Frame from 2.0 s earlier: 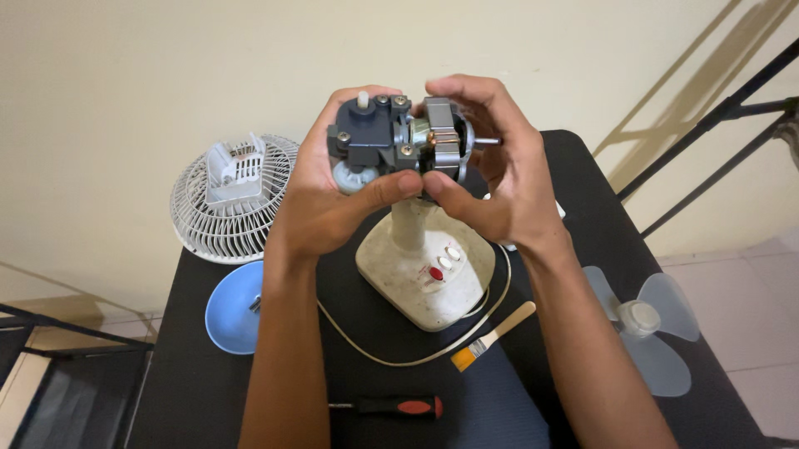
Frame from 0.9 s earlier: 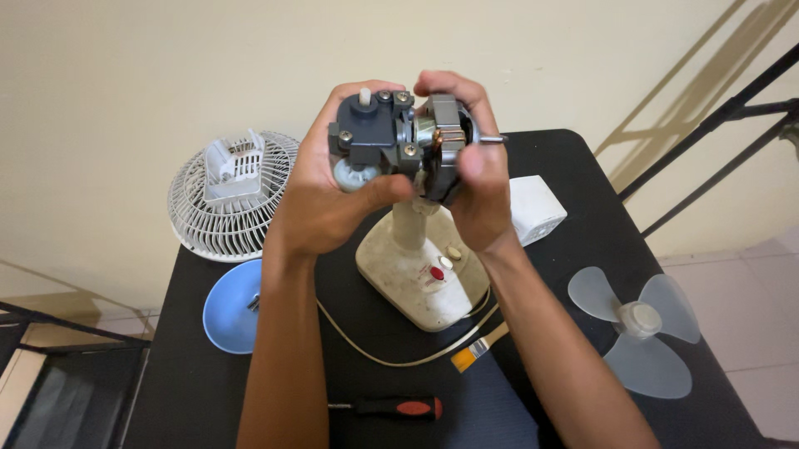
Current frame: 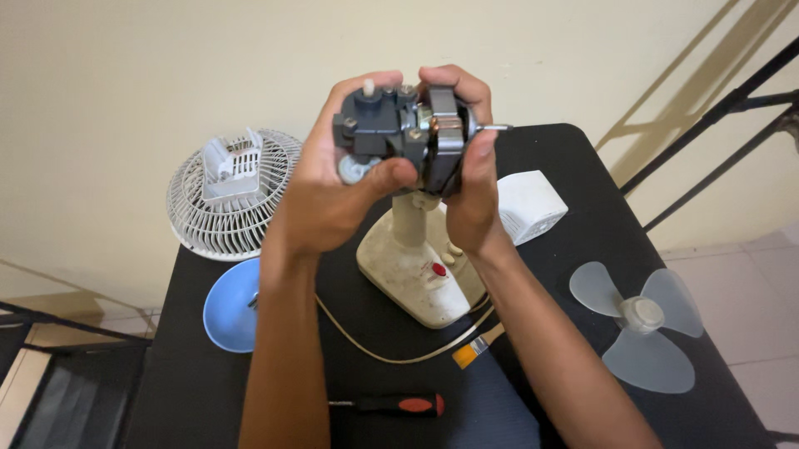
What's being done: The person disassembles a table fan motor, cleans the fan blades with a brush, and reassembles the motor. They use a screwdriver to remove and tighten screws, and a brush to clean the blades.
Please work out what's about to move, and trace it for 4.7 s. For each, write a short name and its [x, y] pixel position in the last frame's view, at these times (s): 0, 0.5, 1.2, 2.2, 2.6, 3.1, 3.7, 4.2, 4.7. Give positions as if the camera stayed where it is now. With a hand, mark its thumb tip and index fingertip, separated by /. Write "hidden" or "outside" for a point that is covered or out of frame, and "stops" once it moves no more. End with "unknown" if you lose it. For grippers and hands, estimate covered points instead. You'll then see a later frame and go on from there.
left hand: [419, 171]/[395, 88] [410, 184]/[392, 94] [410, 188]/[395, 88] [419, 177]/[395, 99] [334, 154]/[375, 72] [271, 91]/[407, 82] [312, 70]/[427, 99] [315, 73]/[438, 91] [295, 74]/[407, 82]
right hand: [495, 137]/[433, 88] [489, 156]/[431, 85] [480, 174]/[442, 77] [475, 166]/[436, 74] [483, 175]/[455, 78] [515, 167]/[451, 85] [464, 158]/[429, 99] [414, 200]/[450, 73] [418, 203]/[440, 76]

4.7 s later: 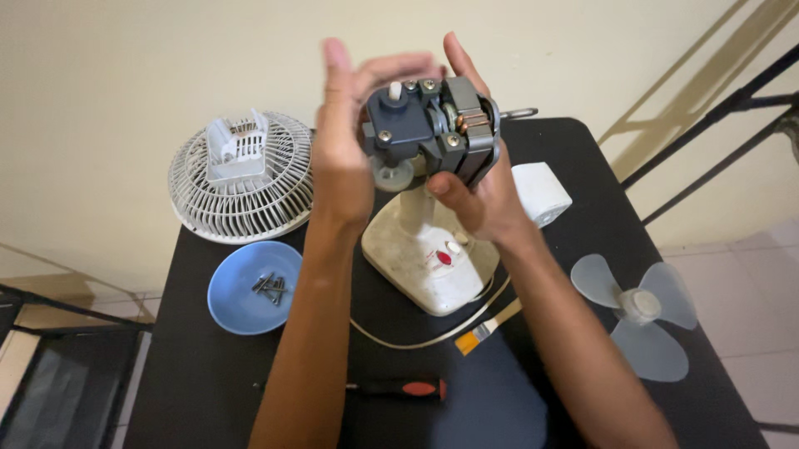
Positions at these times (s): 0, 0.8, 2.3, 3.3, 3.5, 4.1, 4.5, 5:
wooden brush with orange bristles: [492, 324] [492, 324] [596, 347] [760, 325] [763, 363] outside outside outside
translucent three-blade fan propeller: [639, 306] [639, 306] [639, 306] [643, 322] [605, 368] [470, 442] [476, 446] outside
left hand: [316, 51]/[426, 66] [432, 356]/[433, 325] outside/[547, 393] [652, 336]/[648, 300] [605, 381]/[603, 338] [445, 403]/[481, 417] [456, 421]/[486, 425] [460, 427]/[490, 431]
right hand: [434, 191]/[458, 62] [504, 338]/[502, 289] [611, 355]/[605, 337] [789, 315]/[745, 320] outside/[762, 345] outside outside outside

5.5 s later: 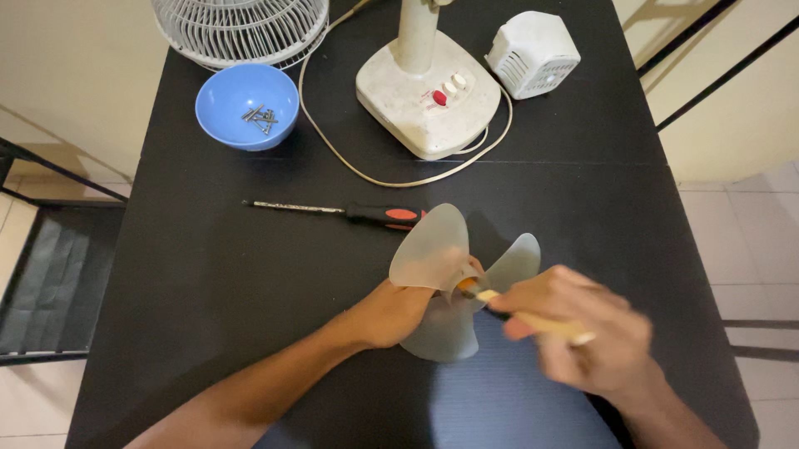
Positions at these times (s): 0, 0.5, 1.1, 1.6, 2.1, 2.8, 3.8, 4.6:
wooden brush with orange bristles: [524, 313] [572, 266] [560, 283] [603, 239] [568, 244] [521, 305] [514, 302] [527, 280]
translucent three-blade fan propeller: [464, 284] [455, 271] [453, 269] [446, 286] [433, 285] [429, 307] [433, 300] [432, 297]
left hand: [452, 268]/[478, 279] [435, 248]/[467, 259] [428, 242]/[463, 256] [423, 259]/[445, 259] [400, 279]/[386, 254] [450, 332]/[446, 293] [449, 328]/[458, 277] [445, 328]/[454, 275]
right hand: [539, 314]/[543, 274] [573, 260]/[564, 266] [556, 282]/[549, 273] [607, 229]/[597, 223] [609, 241]/[588, 230] [524, 309]/[526, 301] [506, 316]/[517, 296] [531, 265]/[533, 267]

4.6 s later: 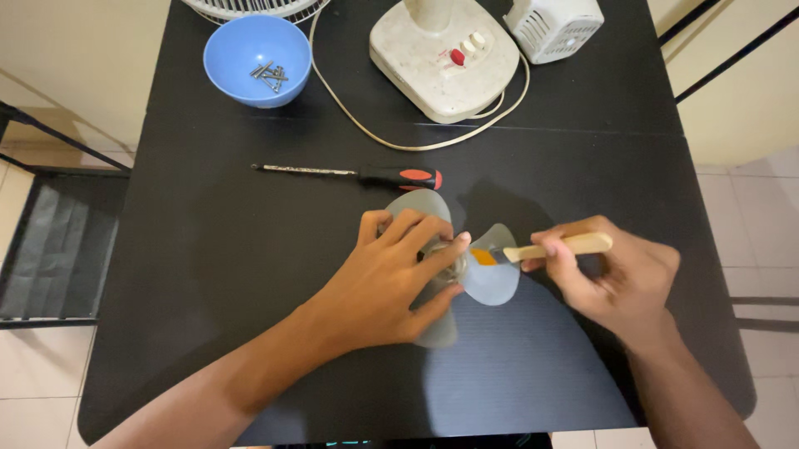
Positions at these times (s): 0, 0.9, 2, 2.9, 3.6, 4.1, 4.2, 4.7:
wooden brush with orange bristles: [541, 251] [539, 242] [550, 229] [554, 222] [549, 225] [543, 240] [544, 241] [547, 227]
right hand: [546, 235]/[548, 237] [539, 236]/[538, 234] [562, 222]/[554, 225] [565, 210]/[554, 214] [557, 214]/[554, 215] [518, 238]/[529, 253] [518, 236]/[528, 257] [527, 217]/[533, 233]

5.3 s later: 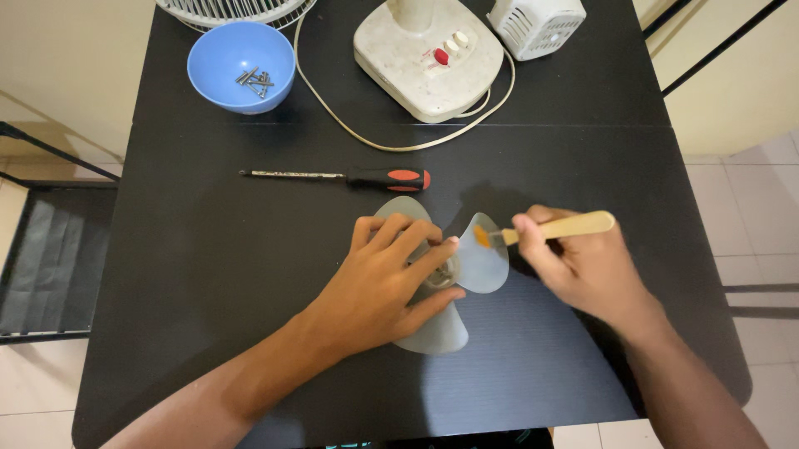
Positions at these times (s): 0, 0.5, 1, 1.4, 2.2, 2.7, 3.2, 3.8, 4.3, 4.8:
wooden brush with orange bristles: [543, 229] [537, 225] [532, 235] [530, 251] [533, 257] [546, 248] [545, 231] [549, 230] [548, 232] [539, 238]
right hand: [517, 222]/[524, 246] [518, 214]/[525, 229] [507, 230]/[523, 240] [507, 251]/[530, 271] [513, 261]/[531, 272] [524, 250]/[545, 264] [518, 220]/[534, 236] [524, 224]/[534, 227] [522, 230]/[533, 235] [515, 240]/[529, 242]

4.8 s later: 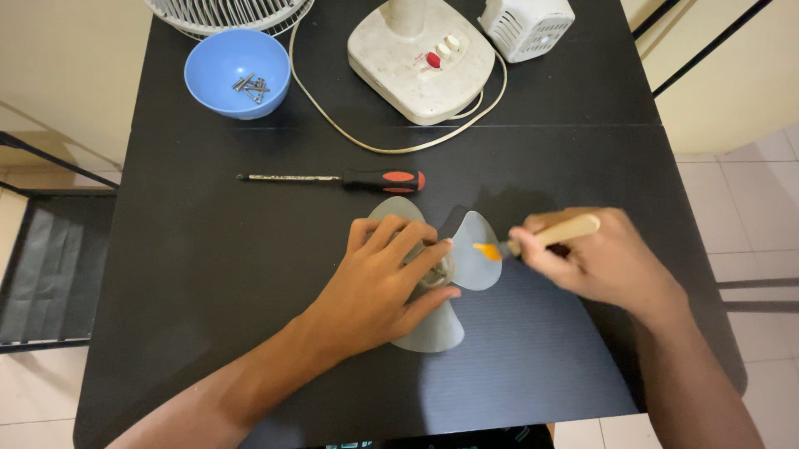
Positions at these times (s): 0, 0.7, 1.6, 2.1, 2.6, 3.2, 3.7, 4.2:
wooden brush with orange bristles: [536, 238] [540, 234] [536, 232] [536, 228] [555, 250] [541, 277] [540, 250] [546, 235]
right hand: [511, 240]/[525, 242] [518, 246]/[515, 240] [523, 243]/[516, 242] [522, 239]/[512, 227] [529, 248]/[522, 237] [514, 296]/[513, 290] [511, 262]/[507, 248] [514, 242]/[511, 231]

